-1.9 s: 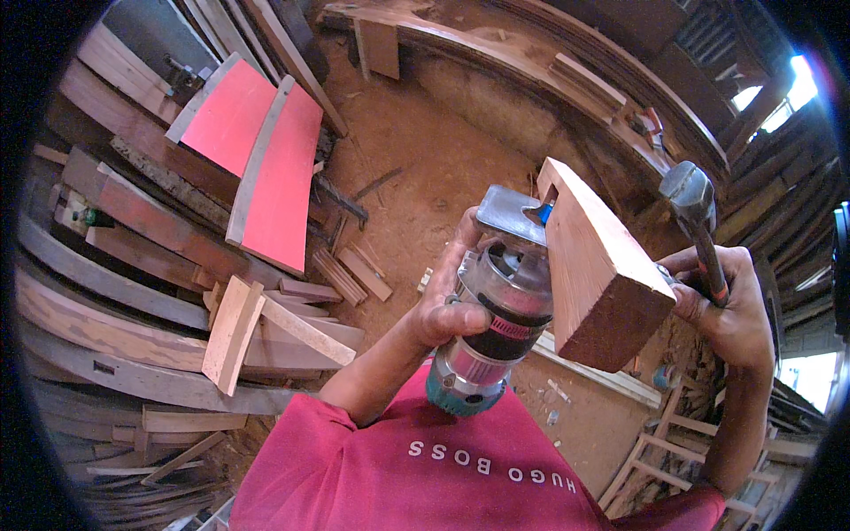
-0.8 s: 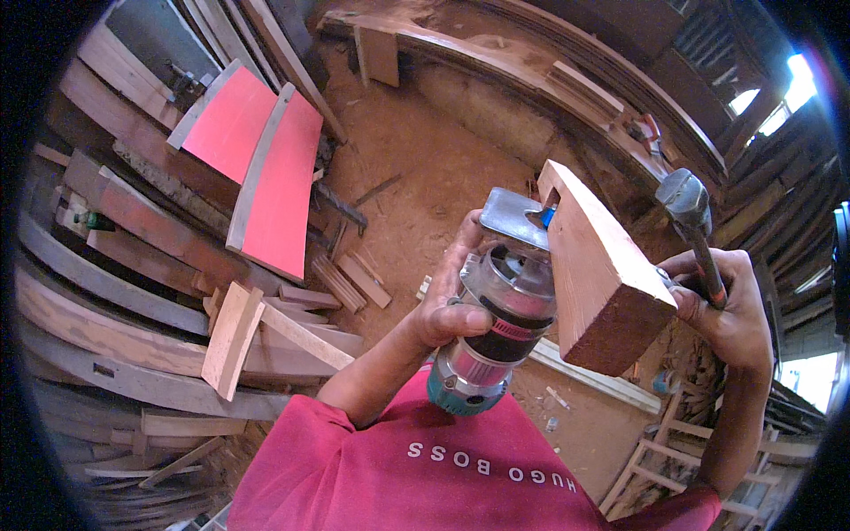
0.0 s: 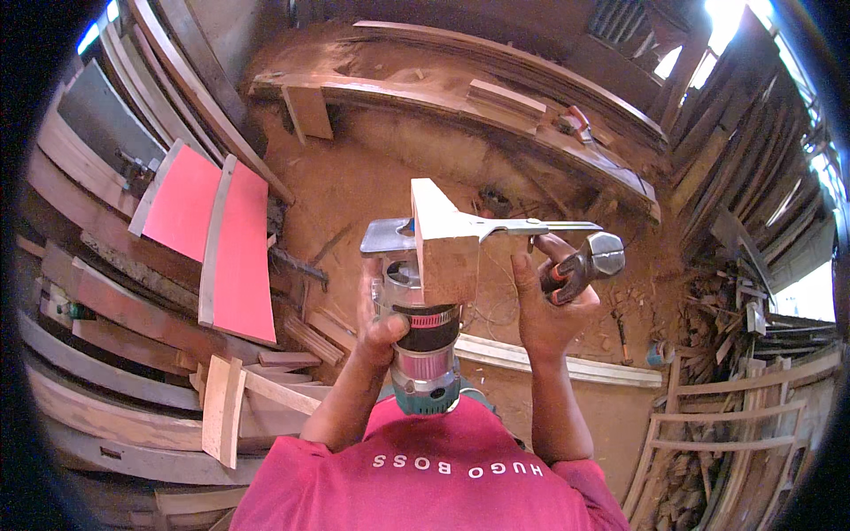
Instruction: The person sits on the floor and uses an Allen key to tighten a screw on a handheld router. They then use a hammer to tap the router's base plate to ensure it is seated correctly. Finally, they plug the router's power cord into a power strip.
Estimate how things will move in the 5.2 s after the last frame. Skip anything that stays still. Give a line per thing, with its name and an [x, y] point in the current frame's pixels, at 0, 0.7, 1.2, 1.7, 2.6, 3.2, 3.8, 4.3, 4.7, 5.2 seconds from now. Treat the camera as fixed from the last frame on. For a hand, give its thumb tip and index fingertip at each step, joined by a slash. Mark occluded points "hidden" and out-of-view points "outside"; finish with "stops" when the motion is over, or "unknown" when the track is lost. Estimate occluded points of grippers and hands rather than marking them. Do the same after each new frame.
teal and silver handheld router with wooden fence: [424, 323] [426, 328] [429, 322] [437, 324] [423, 319] [420, 322] [425, 324] [431, 326] [443, 329] [440, 336]
pliers with black and orange handles: [580, 268] [572, 257] [552, 250] [496, 225] [546, 363] [537, 343] [544, 309] [538, 295] [523, 308] [515, 316]
left hand: [393, 318]/[413, 257] [388, 325]/[420, 271] [417, 327]/[405, 253] [429, 332]/[400, 257] [407, 322]/[416, 256] [389, 322]/[410, 257] [397, 323]/[418, 260] [430, 333]/[406, 253] [455, 339]/[407, 258] [448, 346]/[412, 268]
right hand: [519, 256]/[538, 245] [539, 242]/[535, 243] [522, 252]/[543, 232] [521, 266]/[528, 233] [538, 358]/[542, 360] [522, 378]/[523, 364] [542, 357]/[552, 341] [537, 349]/[549, 331] [521, 343]/[543, 319] [522, 354]/[536, 322]

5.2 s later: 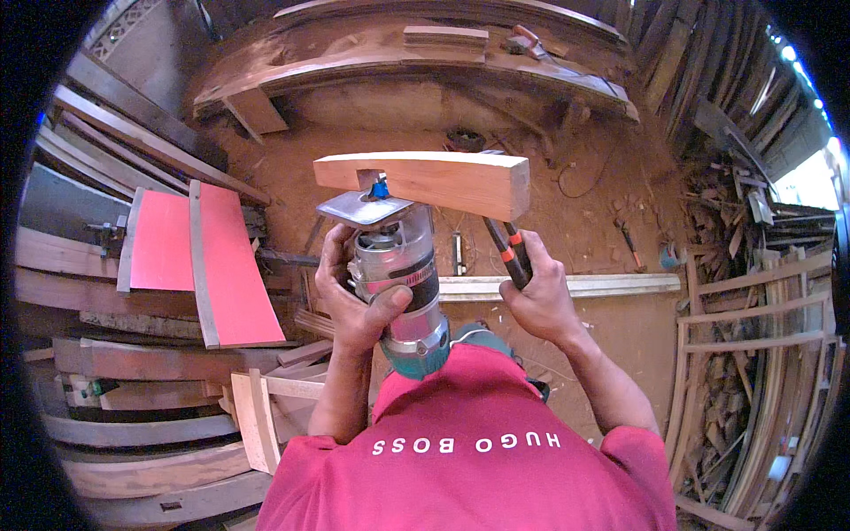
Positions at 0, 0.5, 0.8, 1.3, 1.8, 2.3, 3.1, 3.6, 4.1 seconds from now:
teal and silver handheld router with wooden fence: [402, 281] [398, 279] [400, 280] [405, 268] [417, 242] [407, 229] [496, 179] [368, 64] [238, 37]
pliers with black and orange handles: [506, 243] [510, 254] [513, 259] [515, 260] [475, 234] [499, 331] [536, 327] stops
white power cord with plug: hidden hidden hidden hidden hidden [629, 359] [593, 276] [581, 278] [583, 284]
left hand: [407, 289]/[358, 219] [398, 289]/[368, 205] [398, 289]/[370, 204] [402, 273]/[384, 196] [417, 234]/[392, 184] [397, 207]/[438, 222] [496, 154]/[513, 174] [371, 41]/[381, 54] [239, 17]/[244, 27]
right hand: [510, 280]/[516, 241] [509, 301]/[515, 267] [505, 310]/[509, 276] [505, 309]/[506, 281] [493, 280]/[514, 234] [521, 326]/[518, 331] [539, 280]/[513, 287] [615, 280]/[610, 284] [671, 287]/[665, 286]

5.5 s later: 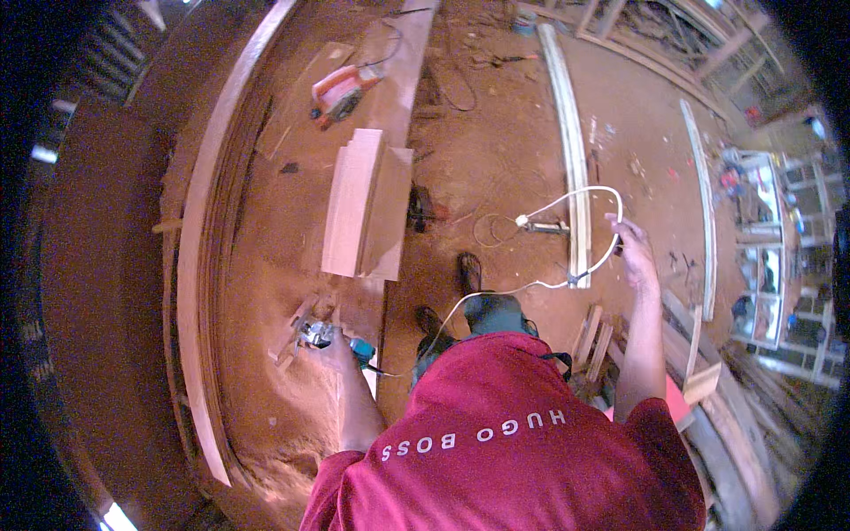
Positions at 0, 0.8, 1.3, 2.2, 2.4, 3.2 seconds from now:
white power cord with plug: [522, 220] [500, 250] [655, 136] [595, 213] [590, 192] [579, 183]
left hand: [337, 325]/[302, 342] [464, 258]/[472, 259] [603, 275]/[602, 271] [542, 223]/[534, 228] [539, 220]/[531, 218] [559, 221]/[544, 211]
right hand: [613, 219]/[606, 213] [562, 356]/[556, 347] [625, 181]/[611, 184] [591, 238]/[596, 234] [584, 221]/[587, 213] [571, 212]/[575, 215]

